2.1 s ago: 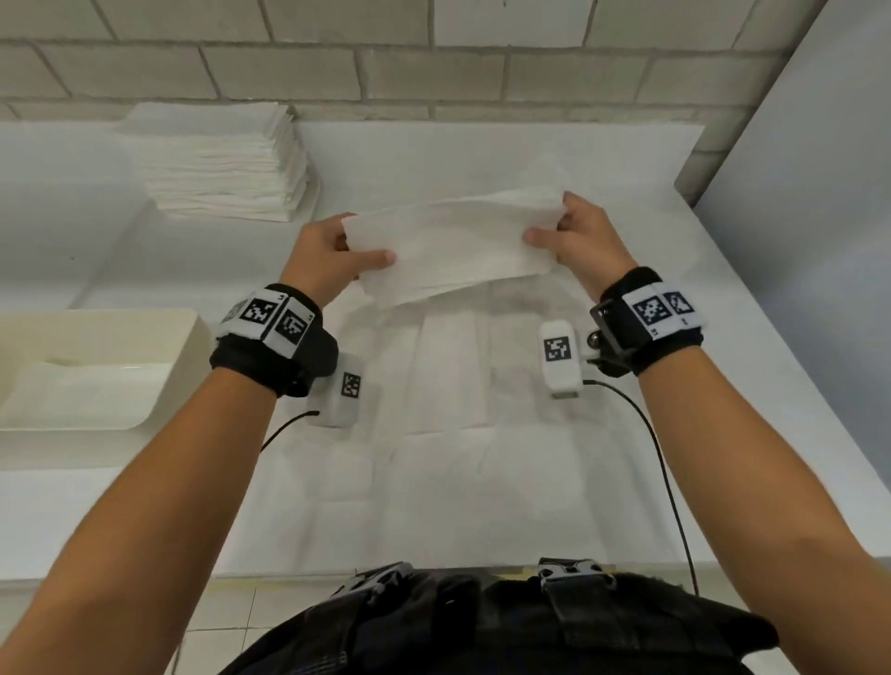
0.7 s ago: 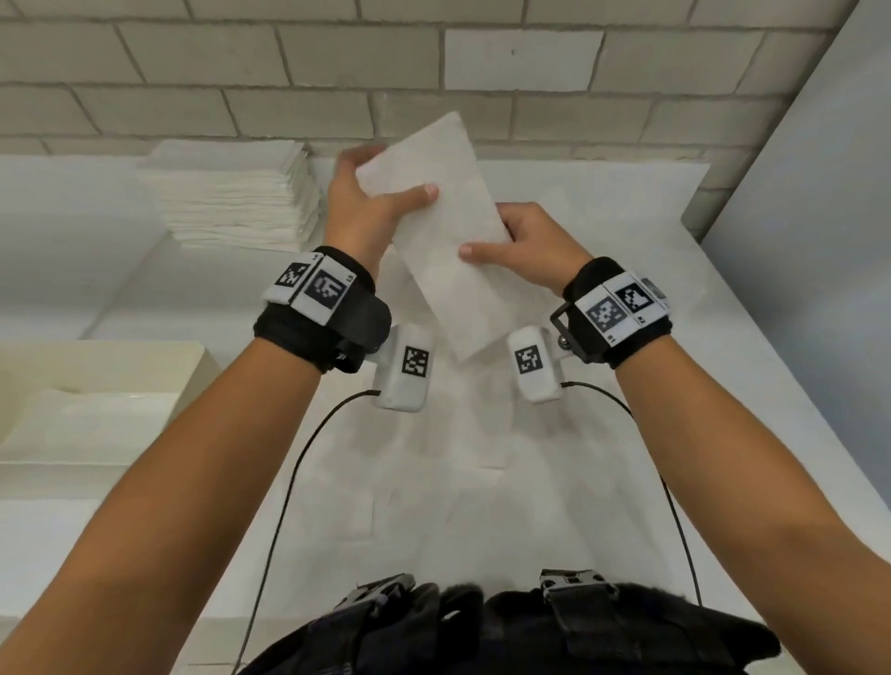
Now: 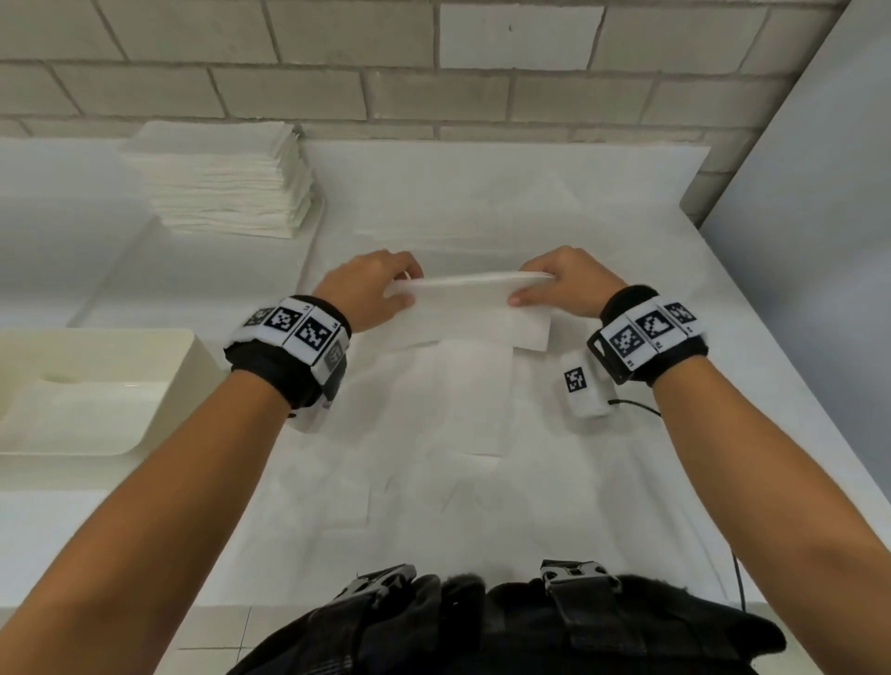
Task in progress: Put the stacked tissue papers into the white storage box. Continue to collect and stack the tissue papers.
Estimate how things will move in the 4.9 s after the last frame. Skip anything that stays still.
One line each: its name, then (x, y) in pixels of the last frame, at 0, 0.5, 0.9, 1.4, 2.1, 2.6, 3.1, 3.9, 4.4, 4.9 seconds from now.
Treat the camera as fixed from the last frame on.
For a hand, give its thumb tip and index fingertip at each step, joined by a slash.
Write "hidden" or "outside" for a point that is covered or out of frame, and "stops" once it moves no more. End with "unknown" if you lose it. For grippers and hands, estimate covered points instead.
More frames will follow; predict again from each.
stack of white tissues: (466, 306) (464, 315) (406, 246) (165, 268) (68, 398) (44, 413) (65, 420) (91, 412) (110, 406) (110, 406)
bunch of white tissues: (473, 394) (473, 394) (473, 394) (473, 394) (473, 394) (473, 394) (473, 394) (473, 394) (471, 367) (474, 299)
left hand: (409, 293)/(414, 279) (405, 312)/(405, 299) (333, 235)/(322, 199) (67, 242)/(80, 209) (0, 360)/(44, 350) outside (19, 376)/(34, 360) (386, 186)/(394, 195) (451, 324)/(420, 303) (451, 252)/(440, 253)
right hand: (509, 301)/(511, 297) (505, 320)/(505, 304) (466, 247)/(466, 206) (270, 225)/(252, 198) (142, 365)/(152, 343) (153, 383)/(152, 369) (128, 384)/(163, 358) (520, 292)/(514, 285) (473, 328)/(502, 343) (500, 249)/(489, 264)

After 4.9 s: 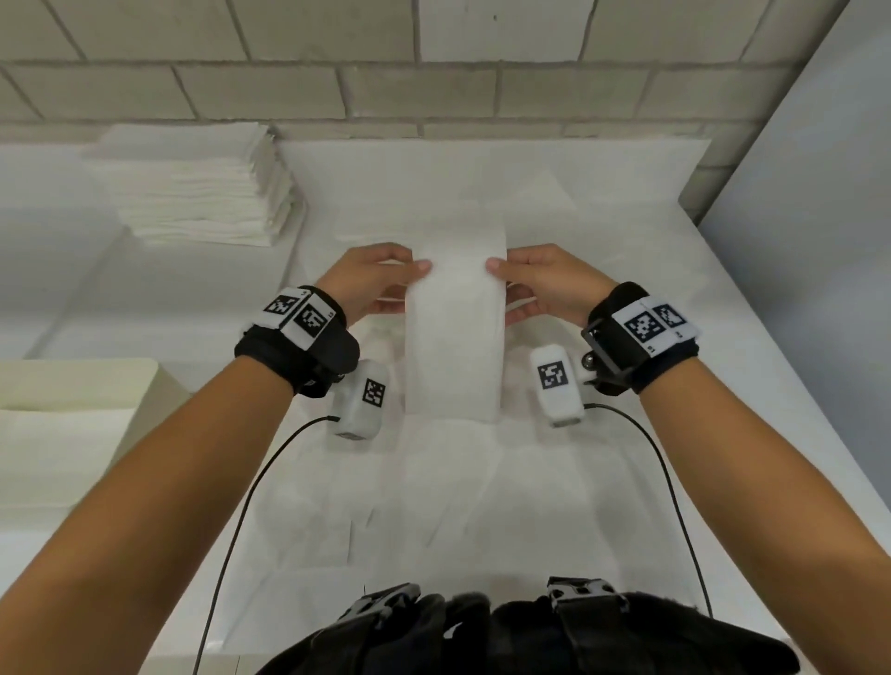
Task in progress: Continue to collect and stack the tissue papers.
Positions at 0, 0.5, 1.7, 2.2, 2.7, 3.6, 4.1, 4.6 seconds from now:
bunch of white tissues: (455, 323) (437, 291) (396, 319) (398, 325) (430, 331) (400, 281) (406, 310) (370, 291)
white tissue sheet: hidden hidden (488, 378) (515, 321) (435, 263) (468, 208) hidden hidden
left hand: (433, 266)/(421, 268) (410, 207)/(405, 227) (386, 300)/(396, 301) (387, 302)/(398, 307) (382, 239)/(427, 244) (359, 231)/(404, 232) (386, 274)/(398, 262) (360, 257)/(366, 246)
right hand: (485, 262)/(474, 278) (453, 282)/(445, 279) (493, 369)/(504, 339) (536, 323)/(545, 315) (475, 238)/(481, 238) (469, 178)/(488, 177) (464, 284)/(488, 292) (511, 375)/(530, 355)

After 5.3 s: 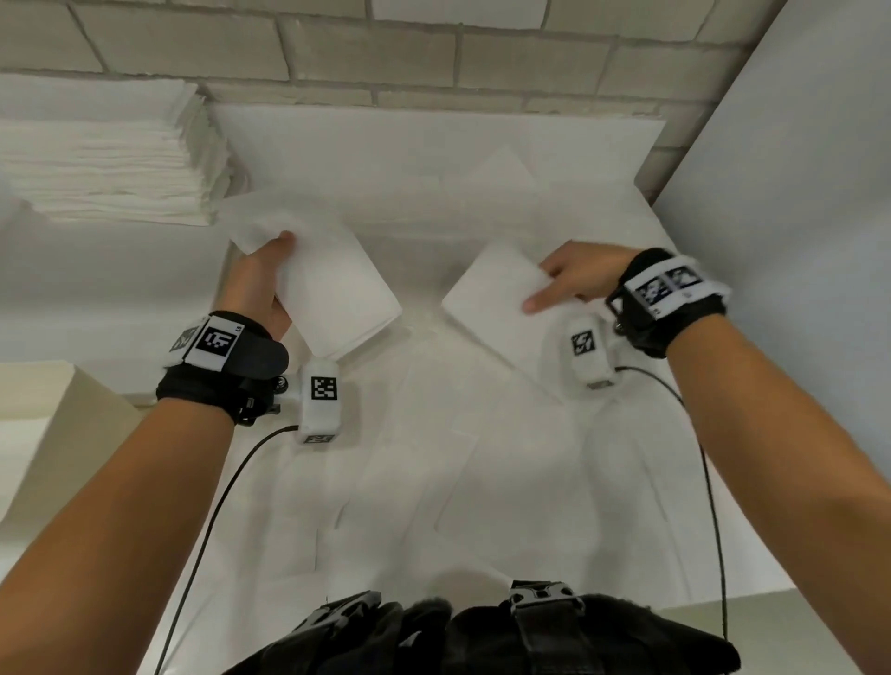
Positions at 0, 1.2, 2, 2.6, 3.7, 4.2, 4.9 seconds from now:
bunch of white tissues: (320, 276) (263, 262) (335, 255) (387, 249) (381, 286) (338, 225) (363, 254)
white tissue sheet: (512, 309) (417, 189) (416, 249) (425, 240) hidden (462, 145) (359, 196)
left hand: (293, 233)/(297, 224) (230, 227)/(243, 225) (336, 214)/(351, 210) (332, 206)/(365, 221) (386, 282)/(389, 251) (338, 224)/(327, 185) (333, 198)/(367, 191)
right hand: (523, 313)/(534, 309) (418, 178)/(413, 157) (413, 225)/(410, 208) (422, 219)/(422, 210) (402, 217)/(412, 221) (473, 160)/(455, 156) (377, 192)/(373, 184)

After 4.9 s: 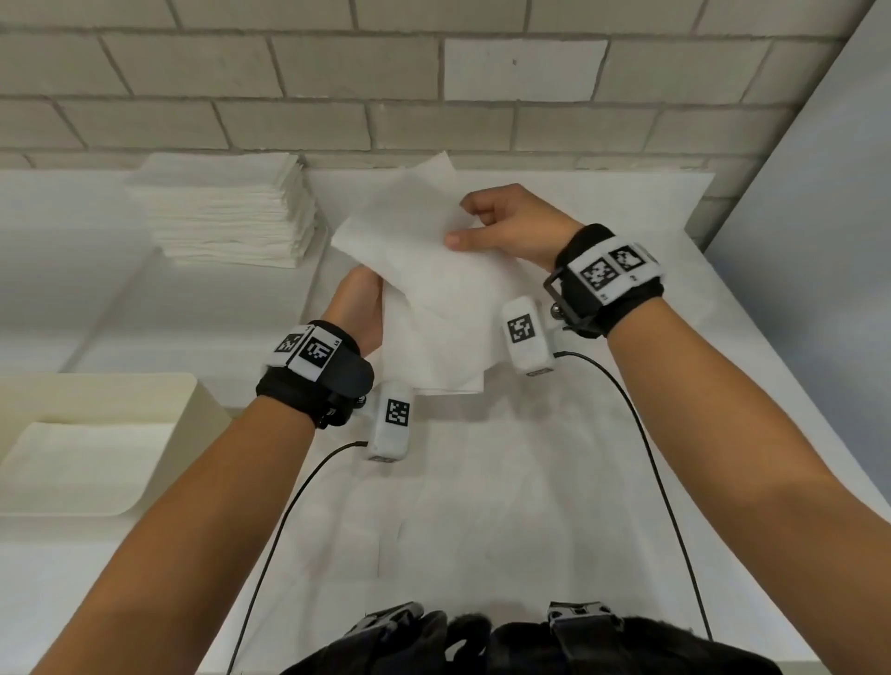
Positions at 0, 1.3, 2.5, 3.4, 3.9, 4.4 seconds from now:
bunch of white tissues: (432, 292) (474, 309) (468, 344) (456, 310) (456, 285) (468, 288)
left hand: (410, 245)/(438, 239) (419, 333)/(422, 305) (416, 365)/(411, 337) (413, 296)/(422, 286) (425, 278)/(434, 262) (434, 298)/(437, 280)
right hand: (447, 240)/(444, 233) (531, 306)/(533, 275) (509, 352)/(514, 328) (472, 316)/(469, 230) (446, 293)/(450, 265) (466, 315)/(469, 296)

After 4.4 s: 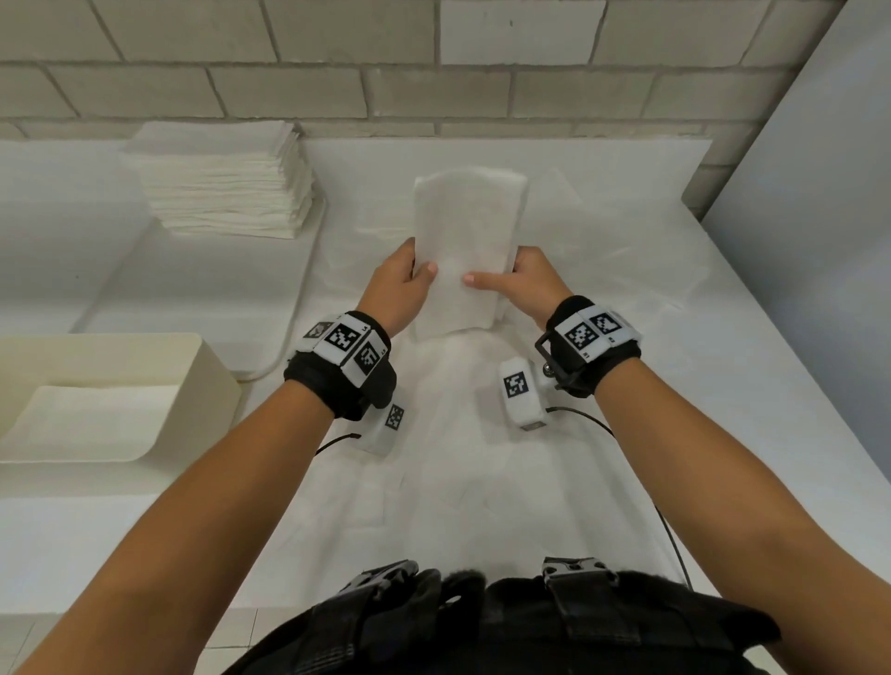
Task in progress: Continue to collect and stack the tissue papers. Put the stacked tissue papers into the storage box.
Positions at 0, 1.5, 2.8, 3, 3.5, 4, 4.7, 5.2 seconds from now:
bunch of white tissues: (465, 250) (184, 227) (3, 370) (24, 400) (71, 413) (97, 420) (86, 419) (86, 419)
left hand: (432, 260)/(435, 244) (126, 177)/(122, 158) (2, 318)/(42, 284) (5, 347)/(27, 353) (31, 376)/(63, 374) (66, 405)/(65, 394) (116, 366)/(129, 352) (255, 195)/(278, 202)
right hand: (464, 277)/(467, 259) (204, 167)/(200, 155) (49, 349)/(61, 338) (67, 376)/(79, 369) (123, 398)/(125, 390) (129, 380)/(148, 362) (111, 309)/(121, 315) (326, 285)/(331, 288)

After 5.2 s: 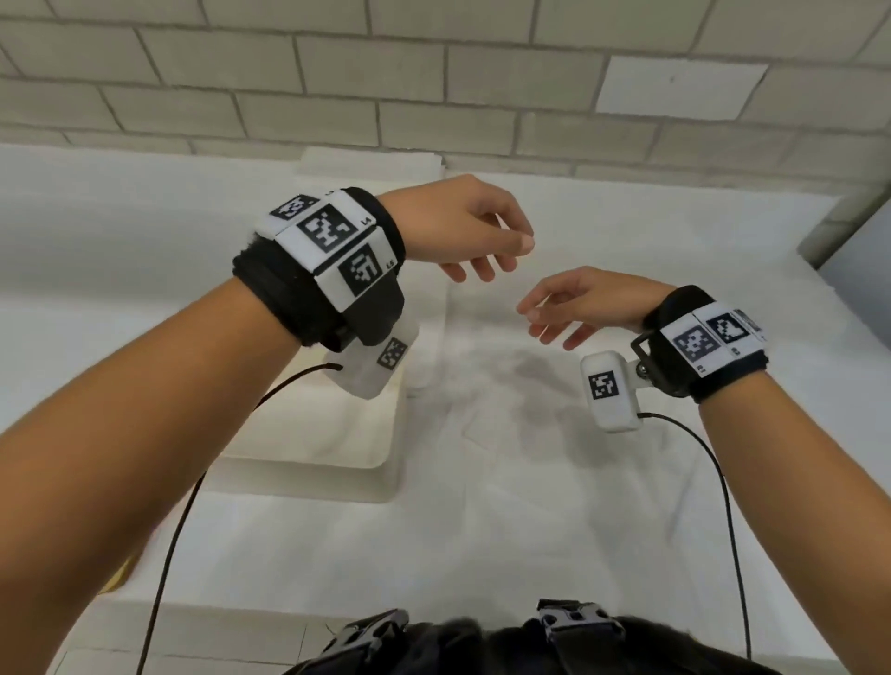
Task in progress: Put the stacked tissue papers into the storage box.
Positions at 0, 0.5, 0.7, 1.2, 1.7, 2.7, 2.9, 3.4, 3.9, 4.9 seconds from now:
bunch of white tissues: hidden (554, 427) (554, 427) (538, 373) (520, 348) (585, 299) (594, 304) (560, 328) (557, 281) (559, 285)
white tissue sheet: hidden hidden hidden hidden hidden hidden hidden (610, 266) (687, 224) hidden
left hand: (538, 233)/(538, 239) (589, 378)/(554, 364) (572, 396)/(523, 365) (549, 341)/(554, 344) (504, 307)/(510, 295) (544, 242)/(581, 249) (571, 247)/(598, 251) (558, 250)/(585, 252) (549, 242)/(557, 240) (582, 265)/(559, 252)
right hand: (528, 315)/(520, 317) (606, 412)/(589, 382) (597, 387)/(595, 360) (602, 325)/(600, 316) (567, 332)/(568, 328) (602, 296)/(600, 290) (612, 313)/(606, 313) (634, 242)/(642, 238) (726, 206)/(733, 203) (614, 252)/(596, 245)

